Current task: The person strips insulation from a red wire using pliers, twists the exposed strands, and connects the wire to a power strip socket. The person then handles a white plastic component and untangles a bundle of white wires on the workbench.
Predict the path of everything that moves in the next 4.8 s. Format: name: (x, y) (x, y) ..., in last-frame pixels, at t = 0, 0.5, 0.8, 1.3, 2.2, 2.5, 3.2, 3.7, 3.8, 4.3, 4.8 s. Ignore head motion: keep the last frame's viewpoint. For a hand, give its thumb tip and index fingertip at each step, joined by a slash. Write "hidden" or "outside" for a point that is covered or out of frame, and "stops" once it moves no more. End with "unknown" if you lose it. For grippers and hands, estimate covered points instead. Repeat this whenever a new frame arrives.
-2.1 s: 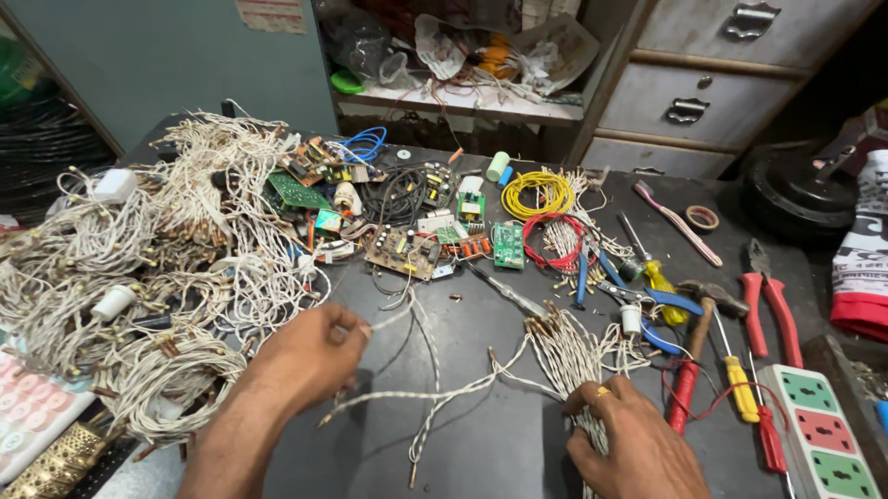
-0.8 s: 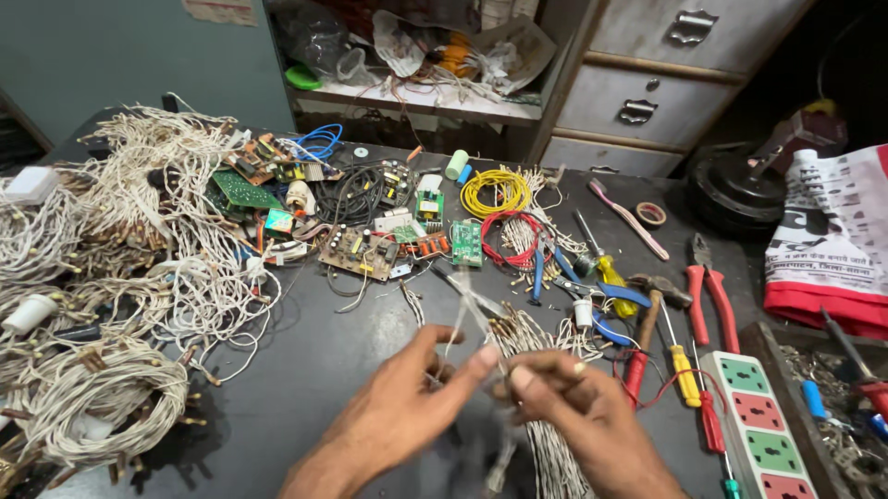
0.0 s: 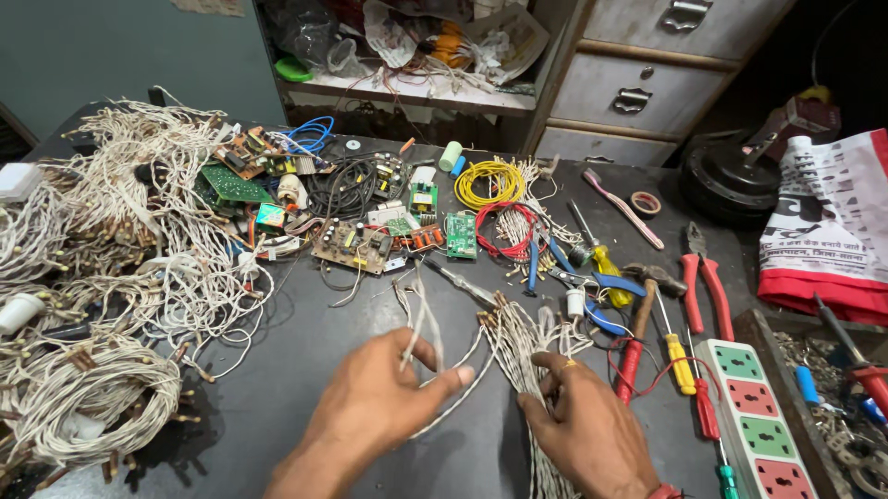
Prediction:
bundle of white twisted wires: (527, 388) (532, 390) (534, 391) (534, 390) (534, 388) (544, 388) (537, 395) (555, 396) (558, 396) (531, 403) (491, 400)
left hand: (462, 376)/(420, 374) (439, 375)/(428, 372) (297, 271)/(304, 292) (253, 257)/(259, 276) (512, 351)/(493, 363) (496, 355)/(494, 352) (462, 372)/(446, 361) (504, 384)/(475, 358) (518, 399)/(479, 359) (446, 380)/(416, 358) (416, 398)/(356, 364)
right hand: (520, 399)/(542, 360) (581, 352)/(585, 332) (631, 333)/(632, 316) (608, 340)/(610, 320) (481, 433)/(498, 342) (500, 406)/(483, 354) (524, 354)/(511, 356) (649, 303)/(623, 290) (677, 297)/(653, 284) (729, 300)/(711, 297) (589, 334)/(593, 323)

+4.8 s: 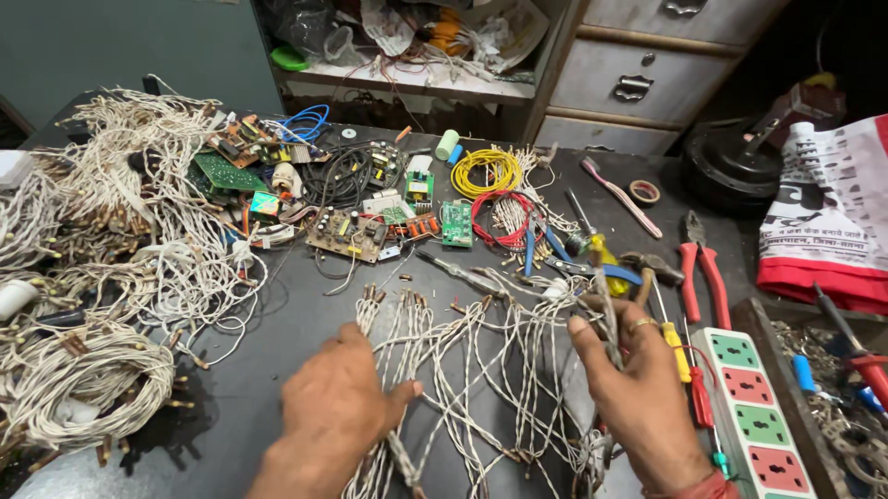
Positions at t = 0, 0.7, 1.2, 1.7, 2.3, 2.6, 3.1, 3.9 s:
bundle of white twisted wires: (486, 388) (473, 376) (501, 378) (516, 383) (526, 387) (511, 382) (545, 357) (528, 377)
left hand: (411, 386)/(351, 353) (325, 289)/(324, 288) (525, 369)/(526, 323) (424, 388)/(387, 360) (392, 346)/(359, 333) (449, 387)/(433, 370) (509, 400)/(488, 384) (416, 306)/(434, 323)
right hand: (584, 322)/(589, 312) (726, 288)/(741, 288) (556, 335)/(539, 302) (591, 324)/(580, 322) (619, 326)/(652, 292) (514, 351)/(554, 297) (521, 354)/(509, 359) (579, 328)/(556, 333)

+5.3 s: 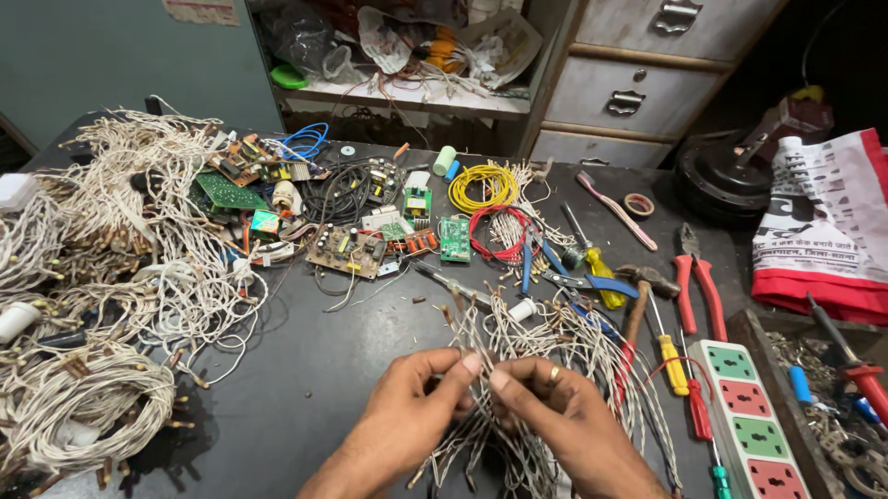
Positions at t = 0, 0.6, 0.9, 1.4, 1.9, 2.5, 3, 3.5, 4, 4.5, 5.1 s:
bundle of white twisted wires: (527, 381) (520, 381) (523, 377) (517, 390) (518, 389) (511, 393) (518, 400) (510, 395) (523, 383) (538, 384) (543, 381)
left hand: (473, 367)/(482, 377) (427, 316)/(432, 304) (479, 355)/(467, 415) (389, 300)/(424, 337) (412, 319)/(400, 341) outside/(627, 458) (492, 371)/(468, 306) (434, 342)/(436, 328) (325, 265)/(323, 271) (195, 228)/(208, 233) (70, 236)/(99, 252)
right hand: (505, 380)/(492, 378) (507, 386)/(503, 361) (502, 383)/(497, 374) (554, 360)/(527, 380) (570, 350)/(553, 347) (559, 359)/(544, 356) (544, 359)/(508, 360) (527, 382)/(525, 362) (609, 329)/(607, 306) (632, 319)/(634, 311) (728, 293)/(704, 314)

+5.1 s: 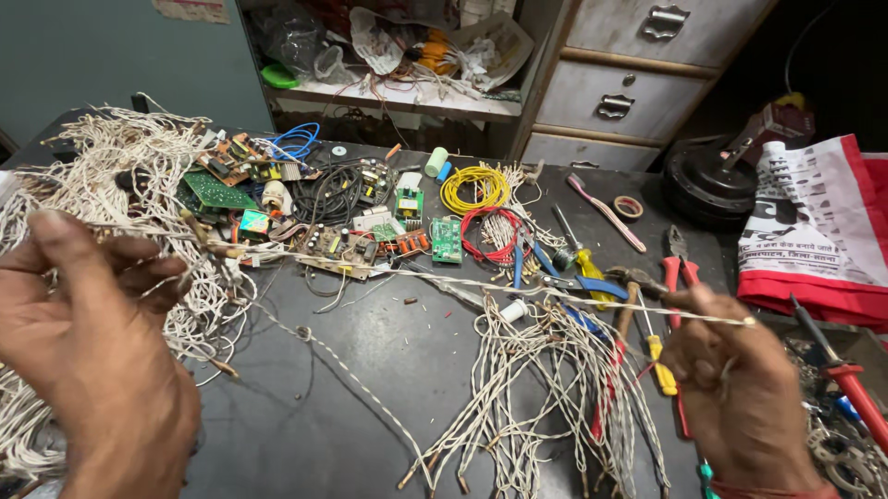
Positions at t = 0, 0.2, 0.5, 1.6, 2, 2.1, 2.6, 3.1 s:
bundle of white twisted wires: (534, 381) (533, 382) (528, 381) (532, 387) (504, 383) (498, 383) (478, 385) (467, 396)
left hand: (52, 234)/(82, 251) (17, 252)/(65, 259) (42, 224)/(69, 241) (334, 340)/(319, 323) (84, 225)/(97, 238) (62, 225)/(87, 238) outside/(14, 235) (135, 233)/(121, 232)
right hand: (714, 293)/(691, 314) (767, 310)/(766, 320) (842, 315)/(791, 312) (861, 341)/(809, 317) (886, 324)/(830, 298) outside/(835, 296) outside/(821, 296) (801, 327)/(704, 330)

